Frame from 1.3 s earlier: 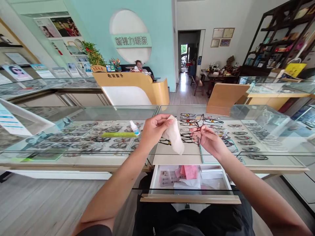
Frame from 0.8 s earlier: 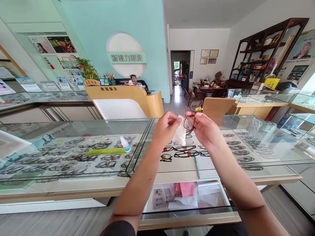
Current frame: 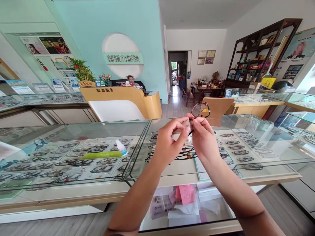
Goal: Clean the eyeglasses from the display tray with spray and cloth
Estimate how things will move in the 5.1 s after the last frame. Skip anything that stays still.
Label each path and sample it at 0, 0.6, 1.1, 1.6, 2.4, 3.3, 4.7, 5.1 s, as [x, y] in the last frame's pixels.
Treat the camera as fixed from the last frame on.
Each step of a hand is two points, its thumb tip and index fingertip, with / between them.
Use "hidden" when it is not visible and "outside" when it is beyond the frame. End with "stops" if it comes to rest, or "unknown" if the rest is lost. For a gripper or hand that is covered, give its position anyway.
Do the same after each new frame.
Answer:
brown-framed eyeglasses: [196, 117] [193, 117] [188, 117] [181, 113] [188, 120] [184, 112] [181, 131] [180, 128]
beige cleaning cloth: [183, 131] [184, 132] [184, 131] [180, 125] [186, 137] [188, 126] [181, 141] [180, 138]
left hand: [189, 128]/[186, 134] [192, 130]/[184, 134] [191, 130]/[182, 135] [182, 123]/[178, 126] [193, 134]/[188, 138] [185, 126]/[190, 126] [183, 138]/[183, 135] [181, 134]/[181, 134]
right hand: [194, 120]/[196, 123] [194, 120]/[196, 124] [191, 121]/[192, 125] [191, 119]/[184, 133] [190, 122]/[187, 125] [204, 113]/[208, 131] [182, 132]/[181, 135] [180, 130]/[178, 133]

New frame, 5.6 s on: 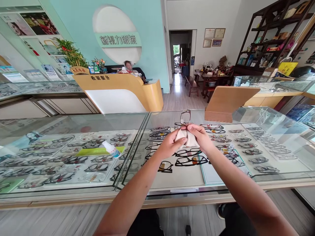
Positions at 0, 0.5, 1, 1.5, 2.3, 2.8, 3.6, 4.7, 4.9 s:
brown-framed eyeglasses: [185, 126] [185, 126] [185, 126] [186, 126] [188, 125] [182, 133] stops
beige cleaning cloth: [186, 137] [186, 138] [185, 140] [187, 138] [182, 137] [177, 128] stops
left hand: [188, 138]/[188, 132] [183, 132]/[187, 132] [185, 133]/[186, 130] [189, 140]/[189, 133] [177, 127]/[182, 130] [169, 123]/[178, 125] [181, 135]/[182, 131] [180, 134]/[180, 132] [184, 136]/[182, 133]
right hand: [187, 127]/[185, 131] [187, 128]/[186, 130] [185, 130]/[183, 132] [188, 128]/[186, 130] [191, 125]/[188, 129] [181, 135]/[179, 138] [183, 135]/[183, 139] [185, 135]/[186, 140] [184, 137]/[183, 142]

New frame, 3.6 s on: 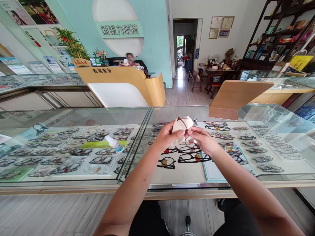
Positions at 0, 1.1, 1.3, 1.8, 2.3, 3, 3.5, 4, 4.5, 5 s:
beige cleaning cloth: [182, 127] [183, 126] [182, 126] [183, 130] [182, 129] [183, 126] [181, 134] [183, 126] [184, 126] [182, 129]
left hand: [185, 132]/[186, 127] [184, 130]/[184, 128] [188, 133]/[186, 129] [181, 127]/[184, 130] [185, 129]/[186, 128] [186, 130]/[186, 123] [181, 124]/[178, 133] [187, 132]/[187, 126] [188, 134]/[186, 127] [187, 131]/[182, 132]
right hand: [188, 132]/[187, 136] [190, 132]/[190, 137] [189, 135]/[186, 139] [188, 134]/[187, 140] [187, 135]/[186, 140] [188, 132]/[187, 138] [185, 138]/[183, 143] [188, 132]/[187, 137] [189, 132]/[187, 138] [188, 136]/[184, 140]

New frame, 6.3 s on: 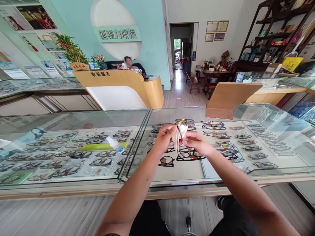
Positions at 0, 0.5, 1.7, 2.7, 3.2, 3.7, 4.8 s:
brown-framed eyeglasses: [181, 134] [183, 138] [215, 122] [183, 116] [189, 111] [178, 116] [212, 131]
beige cleaning cloth: [179, 134] [181, 141] [158, 126] [155, 129] [163, 129] [142, 140] [142, 177]
left hand: [176, 127]/[174, 135] [179, 134]/[179, 137] [171, 117]/[165, 106] [178, 120]/[151, 103] [184, 116]/[154, 96] [173, 124]/[130, 104] [175, 145]/[116, 114]
right hand: [182, 143]/[182, 145] [184, 149]/[186, 150] [219, 120]/[219, 129] unknown

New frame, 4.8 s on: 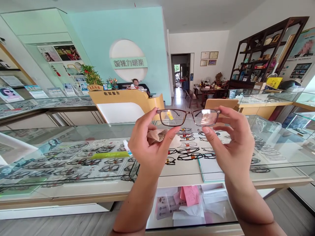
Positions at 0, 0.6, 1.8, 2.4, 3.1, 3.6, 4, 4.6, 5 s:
brown-framed eyeglasses: [189, 117] [189, 116] [191, 116] [191, 115] [190, 116] [189, 117] [188, 116] [187, 115] [181, 113]
beige cleaning cloth: [161, 137] [163, 135] [164, 134] [167, 135] [165, 134] [166, 136] [166, 136] [166, 135] [168, 138]
left hand: [175, 127]/[156, 110] [177, 126]/[159, 111] [179, 126]/[162, 110] [180, 125]/[164, 109] [181, 126]/[161, 109] [182, 128]/[162, 112] [181, 126]/[161, 114] [179, 124]/[159, 108] [177, 121]/[157, 106]
right hand: [205, 129]/[218, 109] [205, 127]/[214, 110] [206, 128]/[215, 111] [206, 129]/[218, 110] [204, 129]/[217, 108] [201, 130]/[211, 108] [201, 129]/[210, 108] [201, 131]/[209, 106] [202, 132]/[206, 104]

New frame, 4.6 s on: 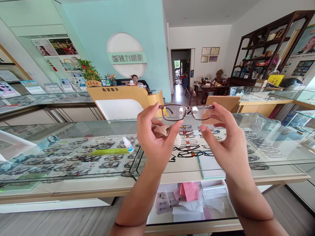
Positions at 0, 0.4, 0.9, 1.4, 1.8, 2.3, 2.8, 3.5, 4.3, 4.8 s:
brown-framed eyeglasses: [188, 112] [182, 110] [186, 115] [186, 116] [186, 116] [184, 115] [186, 115] [187, 117] [198, 125] [204, 128]
beige cleaning cloth: [166, 133] [169, 136] [167, 133] [168, 133] [169, 133] [168, 134] [169, 134] [175, 143] [176, 155] [178, 168]
left hand: [180, 122]/[159, 105] [177, 118]/[157, 102] [181, 124]/[154, 108] [182, 123]/[156, 107] [183, 125]/[156, 106] [183, 126]/[156, 104] [184, 127]/[157, 104] [185, 125]/[159, 112] [192, 124]/[190, 128] [189, 141]/[194, 146]
right hand: [202, 129]/[212, 104] [204, 131]/[209, 101] [217, 117]/[213, 106] [215, 115]/[213, 109] [215, 115]/[211, 111] [214, 115]/[209, 111] [215, 115]/[209, 111] [213, 112]/[206, 114] [191, 132]/[190, 118] [203, 135]/[203, 132]

